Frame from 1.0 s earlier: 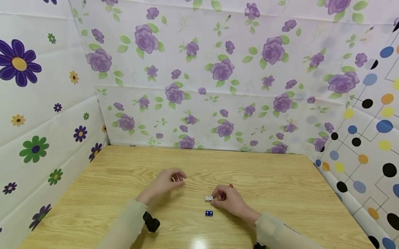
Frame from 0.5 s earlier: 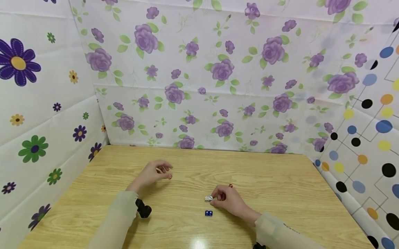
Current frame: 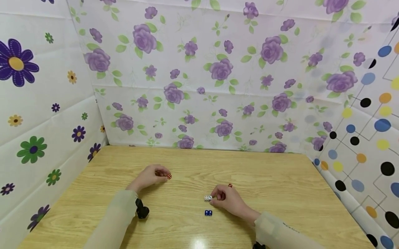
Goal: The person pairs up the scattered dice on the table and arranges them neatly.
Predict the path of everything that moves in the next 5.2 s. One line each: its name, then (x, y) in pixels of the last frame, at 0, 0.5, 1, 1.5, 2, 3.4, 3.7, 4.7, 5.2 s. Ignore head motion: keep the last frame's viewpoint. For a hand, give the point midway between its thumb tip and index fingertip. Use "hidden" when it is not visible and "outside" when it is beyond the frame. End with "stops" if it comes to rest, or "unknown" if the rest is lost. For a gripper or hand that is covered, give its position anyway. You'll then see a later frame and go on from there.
red die: (170, 176) (170, 176) (180, 178) (192, 182) (201, 186) (206, 188) stops
left hand: (168, 175) (169, 176) (178, 178) (189, 181) (198, 185) (203, 187) stops
right hand: (208, 198) (208, 198) (208, 198) (208, 198) (208, 198) (208, 198) (208, 198) (214, 193) (228, 184)

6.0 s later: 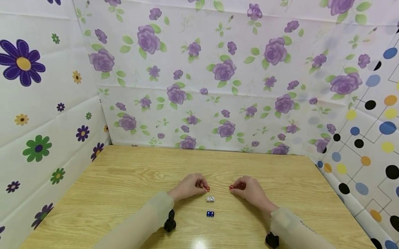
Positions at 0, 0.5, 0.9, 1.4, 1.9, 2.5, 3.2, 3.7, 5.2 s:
red die: (231, 187) (231, 187) (230, 187) (222, 188) (216, 188) (212, 189) (212, 189) (212, 189) hidden
right hand: (229, 188) (227, 187) (227, 187) (220, 189) (214, 189) (210, 189) stops

